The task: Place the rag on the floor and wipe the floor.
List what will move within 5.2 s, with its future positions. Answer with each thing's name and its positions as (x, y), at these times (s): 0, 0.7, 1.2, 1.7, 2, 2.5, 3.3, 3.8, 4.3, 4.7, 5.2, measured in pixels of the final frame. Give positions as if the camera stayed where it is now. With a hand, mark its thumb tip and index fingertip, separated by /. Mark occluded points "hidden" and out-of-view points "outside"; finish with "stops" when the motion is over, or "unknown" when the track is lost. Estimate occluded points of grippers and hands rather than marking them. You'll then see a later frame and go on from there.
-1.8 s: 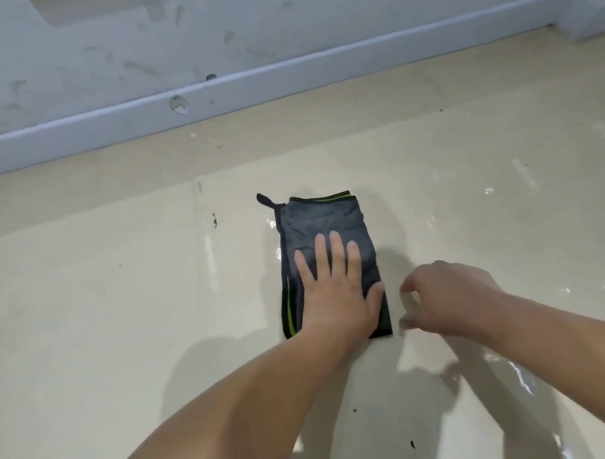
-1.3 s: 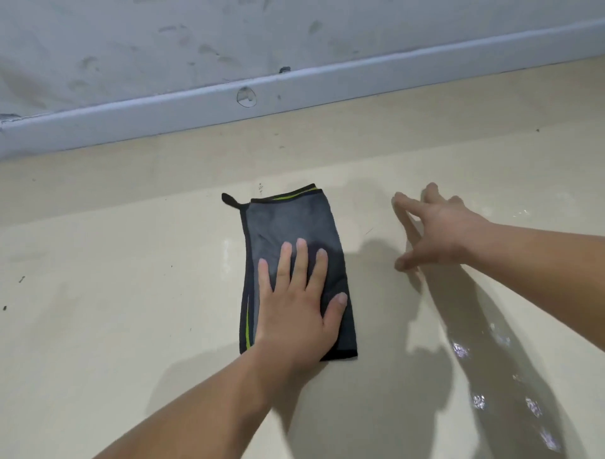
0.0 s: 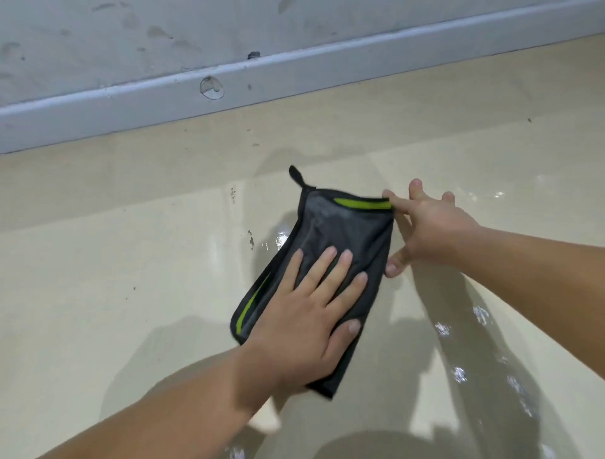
gray and green rag: (321, 284) (404, 316) (476, 431) (468, 435) outside (395, 447) outside outside (537, 208) (502, 205) (423, 130)
left hand: (351, 320)/(357, 276) (456, 326)/(447, 280) outside/(522, 437) outside/(507, 398) outside outside/(421, 396) (504, 371)/(480, 302) (500, 309)/(426, 198) (487, 302)/(424, 194) (485, 300)/(425, 195) (472, 296)/(419, 195)
right hand: (385, 279)/(380, 200) (571, 384)/(545, 346) outside/(591, 413) outside outside outside outside (599, 296)/outside (487, 211)/(537, 175) (480, 235)/(485, 162) (390, 150)/(417, 105)

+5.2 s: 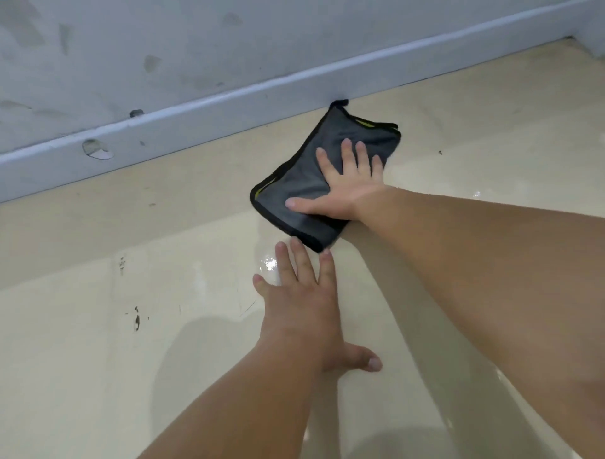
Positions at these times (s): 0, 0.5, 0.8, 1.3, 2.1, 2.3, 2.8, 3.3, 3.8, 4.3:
gray and green rag: (326, 175) (516, 194) (458, 299) (602, 378) (491, 222) (514, 220) outside outside outside outside
left hand: (377, 364)/(323, 248) (388, 367)/(325, 245) (394, 374)/(328, 246) (474, 442)/(432, 291) (466, 439)/(434, 290) (473, 440)/(439, 289) (465, 440)/(431, 288) (461, 447)/(433, 302) outside/(592, 392) outside/(526, 442)
right hand: (288, 202)/(323, 147) (468, 197)/(528, 180) (421, 326)/(465, 274) (572, 422)/outside (445, 243)/(487, 197) (503, 242)/(523, 189) outside outside/(566, 433) outside outside

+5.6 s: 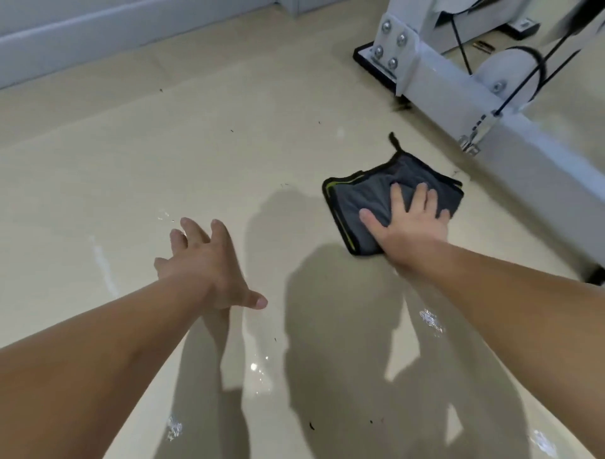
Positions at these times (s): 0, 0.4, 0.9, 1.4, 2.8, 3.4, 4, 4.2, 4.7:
gray and green rag: (395, 201) (353, 279) (342, 222) (428, 239) (286, 291) (602, 441) (479, 352) (447, 373) (321, 374)
left hand: (271, 305)/(219, 227) (295, 308)/(305, 263) (373, 237)/(358, 200) (452, 279)/(464, 247) (305, 297)/(323, 255) outside (507, 390)/(509, 346) (465, 416)/(476, 367) (290, 390)/(316, 371)
right hand: (366, 210)/(400, 186) (319, 310)/(343, 257) (440, 330)/(462, 266) (445, 330)/(462, 270) (493, 409)/(504, 420) outside (586, 431)/(581, 410) (489, 365)/(487, 369) (303, 441)/(320, 357)

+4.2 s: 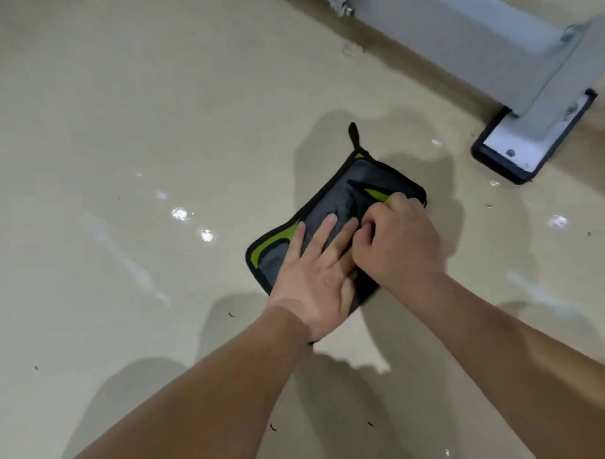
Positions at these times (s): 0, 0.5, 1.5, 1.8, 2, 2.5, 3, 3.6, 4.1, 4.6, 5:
gray and green rag: (333, 244) (216, 276) (280, 346) (463, 266) (507, 264) (219, 428) (225, 423) (111, 438) (302, 421) outside (365, 365)
left hand: (349, 273)/(359, 232) (174, 293)/(205, 274) (206, 395)/(197, 335) (307, 341)/(305, 276) (323, 347)/(326, 281) (161, 436)/(166, 367) (264, 442)/(243, 368) (146, 423)/(99, 390) (353, 427)/(310, 376) outside/(286, 419) (417, 362)/(386, 308)
right hand: (367, 226)/(371, 231) (206, 330)/(217, 264) (268, 414)/(280, 317) (426, 290)/(491, 235) (450, 260)/(527, 245) outside/(219, 410) (267, 388)/(264, 377) (194, 426)/(212, 408) (306, 335)/(312, 325) (327, 365)/(327, 355) (496, 313)/(507, 320)

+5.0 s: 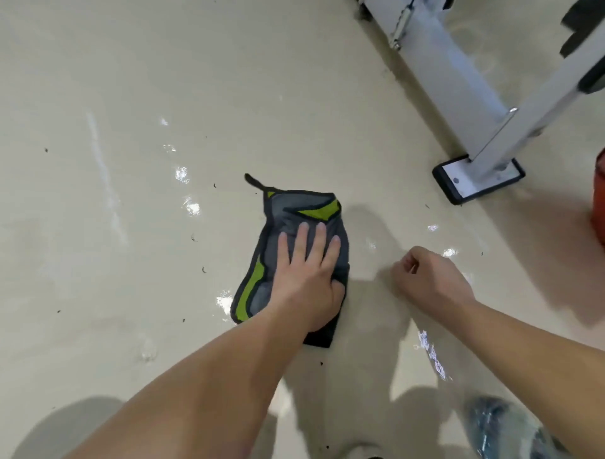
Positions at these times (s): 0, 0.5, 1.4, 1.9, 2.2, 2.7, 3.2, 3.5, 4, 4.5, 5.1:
gray and green rag: (298, 265) (342, 328) (141, 402) outside outside outside outside outside outside outside outside
left hand: (335, 277)/(333, 234) (346, 380)/(371, 359) outside/(186, 427) outside outside outside outside outside outside outside outside
right hand: (403, 267)/(408, 275) (388, 257)/(395, 265) (181, 394)/(205, 395) (14, 390)/(44, 379) outside outside outside outside outside outside outside

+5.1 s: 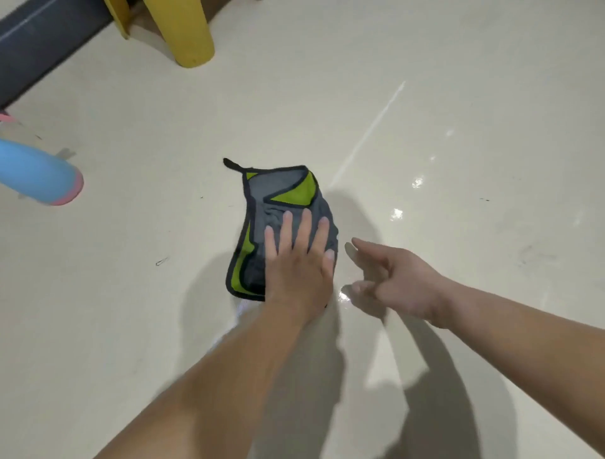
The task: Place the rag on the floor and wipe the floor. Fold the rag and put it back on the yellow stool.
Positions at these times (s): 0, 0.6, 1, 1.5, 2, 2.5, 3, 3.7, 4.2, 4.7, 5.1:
gray and green rag: (284, 237) (364, 304) (379, 314) (357, 301) (188, 256) (141, 173) (214, 286) (211, 285) (216, 287) (205, 161) (174, 241)
left hand: (327, 254)/(320, 221) (375, 318)/(368, 276) (352, 341)/(343, 313) (372, 337)/(376, 284) (186, 284)/(210, 243) (146, 190)/(158, 157) (221, 323)/(243, 280) (200, 206)/(181, 207) (205, 269)/(177, 276) (167, 171)/(178, 140) (146, 215)/(145, 207)
right hand: (353, 288)/(349, 249) (442, 304)/(434, 296) (426, 309)/(420, 298) (387, 239)/(386, 236) (223, 189)/(232, 177) (206, 182)/(209, 167) (245, 253)/(248, 261) (237, 254)/(246, 261) (221, 261)/(232, 273) (223, 173)/(263, 142) (212, 235)/(226, 231)

